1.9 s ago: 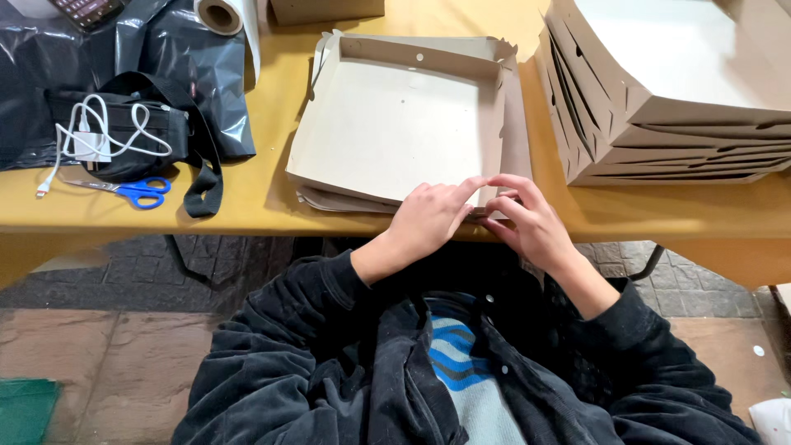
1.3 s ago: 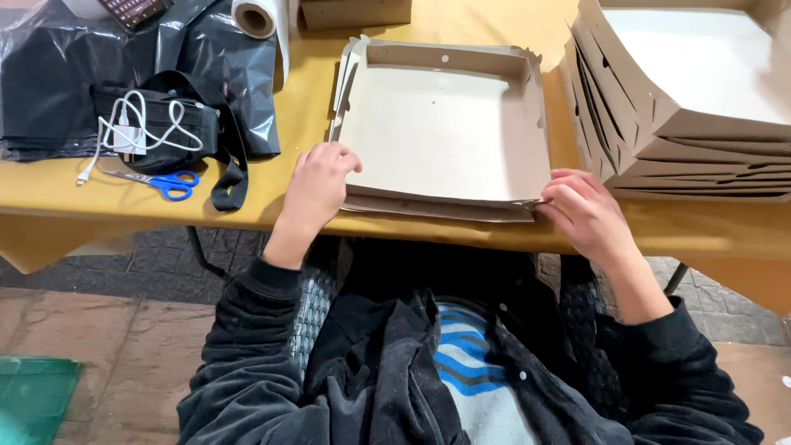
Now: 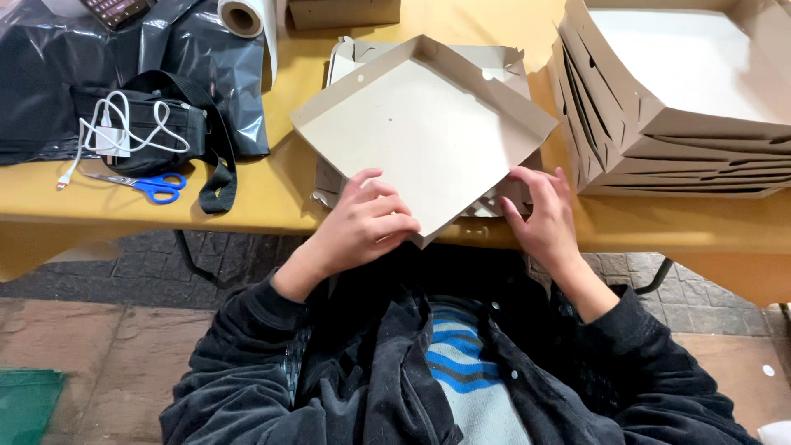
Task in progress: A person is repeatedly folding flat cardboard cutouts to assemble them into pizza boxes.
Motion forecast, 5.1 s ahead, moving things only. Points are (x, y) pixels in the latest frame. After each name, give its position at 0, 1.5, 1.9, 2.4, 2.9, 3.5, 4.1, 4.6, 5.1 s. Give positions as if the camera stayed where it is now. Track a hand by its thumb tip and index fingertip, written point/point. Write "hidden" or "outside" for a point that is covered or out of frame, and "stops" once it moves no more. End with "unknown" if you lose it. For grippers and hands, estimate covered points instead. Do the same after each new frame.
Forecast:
brown cardboard pizza box tray: (423, 140) (427, 125) (424, 128) (414, 116) (407, 144) (411, 136) (421, 136) (439, 128) (428, 126)
left hand: (411, 231)/(414, 228) (414, 194)/(408, 184) (353, 192)/(347, 187) (382, 205)/(377, 198) (426, 269)/(445, 228) (446, 231)/(459, 217) (408, 207)/(412, 189) (320, 176)/(334, 185) (327, 182)/(338, 192)
right hand: (500, 200)/(513, 170) (519, 193)/(527, 195) (529, 190)/(533, 192) (511, 200)/(527, 171) (489, 217)/(495, 181) (461, 247)/(459, 223) (493, 224)/(492, 224) (555, 186)/(552, 190) (529, 195)/(535, 176)

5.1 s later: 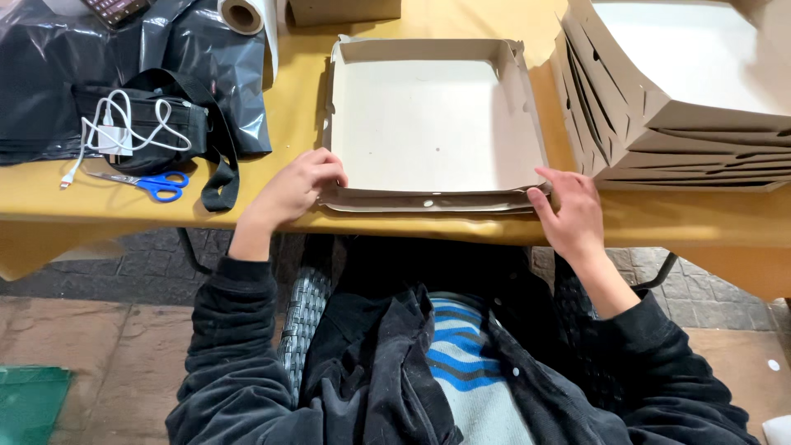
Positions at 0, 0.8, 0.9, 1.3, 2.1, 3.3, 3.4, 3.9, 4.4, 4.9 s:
brown cardboard pizza box tray: (696, 52) (696, 52) (696, 52) (696, 52) (696, 52) (696, 52) (696, 52) (696, 52) (696, 52) (745, 26)
left hand: (329, 178)/(340, 189) (354, 171)/(368, 160) (357, 173)/(370, 163) (349, 177)/(348, 170) (346, 163)/(328, 126) (357, 204)/(345, 169) (356, 205)/(344, 169) (350, 206)/(357, 179) (447, 242)/(458, 199) (439, 240)/(457, 199)
right hand: (532, 190)/(538, 171) (524, 196)/(532, 170) (522, 196)/(531, 170) (527, 193)/(535, 172) (550, 190)/(533, 181) (520, 217)/(512, 194) (524, 218)/(513, 194) (544, 229)/(528, 200) (685, 115)/(721, 90) (665, 97)/(695, 101)

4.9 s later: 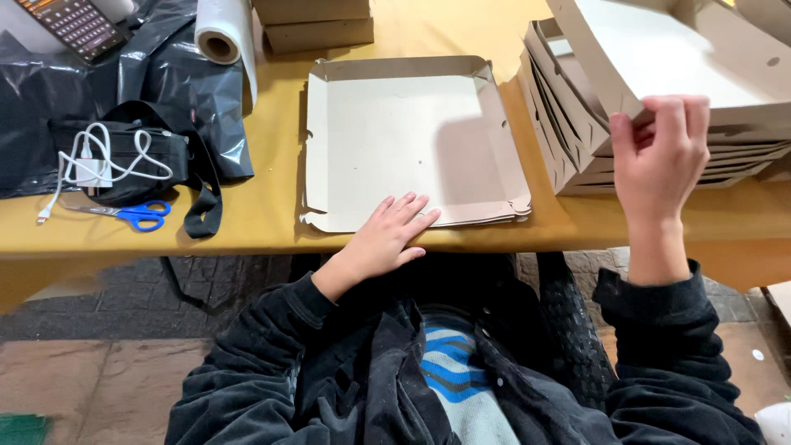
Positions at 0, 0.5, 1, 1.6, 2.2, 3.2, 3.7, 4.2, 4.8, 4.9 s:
brown cardboard pizza box tray: (680, 43) (477, 64) (398, 146) (399, 142) (400, 143) (405, 144) (405, 143) (418, 147) stops
left hand: (423, 254)/(437, 213) (423, 254)/(435, 219) (429, 271)/(440, 248) (490, 204)/(490, 194) (479, 200)/(481, 195) (310, 201)/(322, 206) (335, 208)/(331, 207) (371, 225)/(374, 219) (357, 240)/(360, 218) (353, 239)/(357, 222)
right hand: (618, 109)/(644, 111) (544, 167)/(558, 154) (495, 208)/(495, 201) (497, 214)/(499, 205) (496, 214)/(493, 202) (513, 209)/(513, 199) (504, 211)/(513, 176) (507, 210)/(525, 169) (510, 209)/(518, 187) (513, 207)/(519, 188)

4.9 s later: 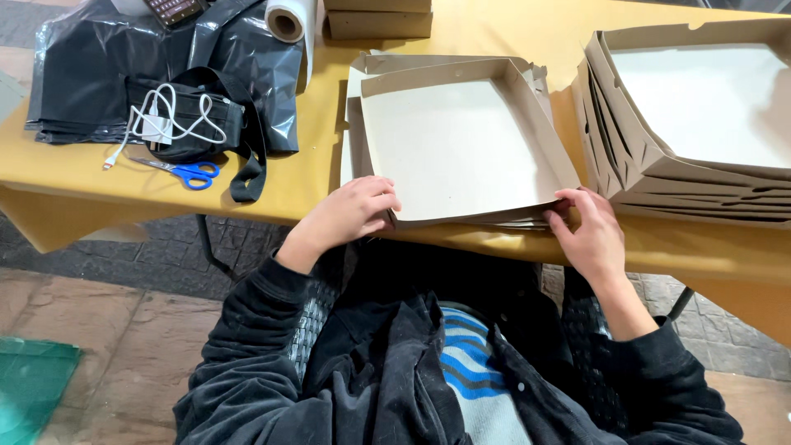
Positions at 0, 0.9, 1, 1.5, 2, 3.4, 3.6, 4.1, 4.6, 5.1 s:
brown cardboard pizza box tray: (461, 145) (459, 154) (458, 154) (456, 151) (458, 153) (455, 144) (449, 148) (461, 154) (463, 156) (467, 161)
left hand: (386, 226)/(392, 210) (463, 251)/(464, 245) (463, 249)/(465, 245) (456, 247)/(471, 237) (450, 243)/(453, 220) (382, 207)/(373, 205) (395, 233)/(391, 227) (429, 241)/(437, 240) (433, 240)/(435, 232) (381, 207)/(380, 194)
right hand: (551, 217)/(561, 199) (536, 220)/(549, 187) (527, 227)/(536, 195) (478, 267)/(474, 241) (488, 271)/(492, 248) (557, 211)/(565, 208) (556, 215)/(564, 194) (520, 230)/(524, 205) (487, 258)/(483, 239) (517, 250)/(516, 241)

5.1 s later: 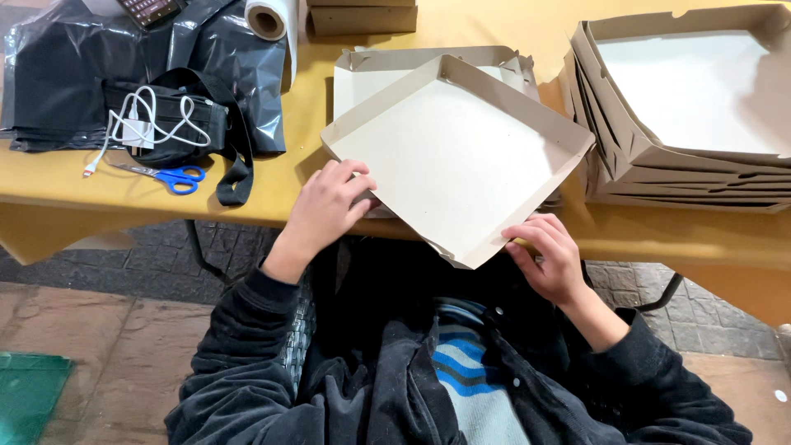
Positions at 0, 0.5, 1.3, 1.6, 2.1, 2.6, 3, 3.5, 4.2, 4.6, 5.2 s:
brown cardboard pizza box tray: (455, 155) (449, 146) (451, 143) (449, 141) (449, 141) (447, 144) (440, 137) (441, 138) (440, 137) stops
left hand: (371, 203)/(369, 190) (340, 200)/(337, 179) (353, 214)/(365, 214) (354, 194)/(371, 199) (365, 191)/(373, 203) (373, 205)/(367, 196) (345, 197)/(350, 191) (373, 214)/(357, 182) (382, 224)/(355, 174) (383, 219)/(354, 172) (425, 208)/(421, 170)
right hand: (507, 241)/(506, 233) (573, 219)/(547, 198) (537, 207)/(551, 178) (528, 212)/(536, 190) (521, 215)/(530, 194) (525, 213)/(535, 193) (540, 207)/(535, 194) (548, 207)/(529, 201) (520, 215)/(524, 191) (517, 219)/(523, 187) (555, 201)/(555, 182)

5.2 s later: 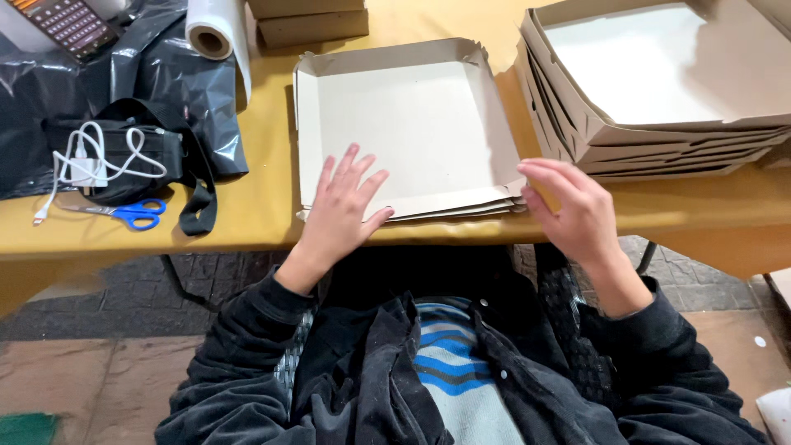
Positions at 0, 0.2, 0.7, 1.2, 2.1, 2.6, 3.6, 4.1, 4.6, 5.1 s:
brown cardboard pizza box tray: (651, 62) (651, 62) (677, 46) (676, 45) (648, 35) (428, 65) (376, 143) (376, 143) (389, 145) (404, 144)
left hand: (394, 211)/(385, 174) (452, 206)/(455, 177) (577, 165)/(603, 106) (576, 160)/(596, 108) (549, 164)/(581, 105) (489, 216)/(504, 186) (472, 196)/(468, 194) (474, 194)/(464, 199) (418, 228)/(412, 209) (318, 238)/(320, 227)
right hand: (519, 189)/(516, 170) (589, 137)/(600, 120) (618, 109)/(615, 109) (615, 103)/(610, 121) (627, 58)/(630, 67) (514, 165)/(522, 147) (480, 208)/(482, 201) (485, 207)/(490, 199) (513, 195)/(519, 191) (532, 188)/(538, 183)

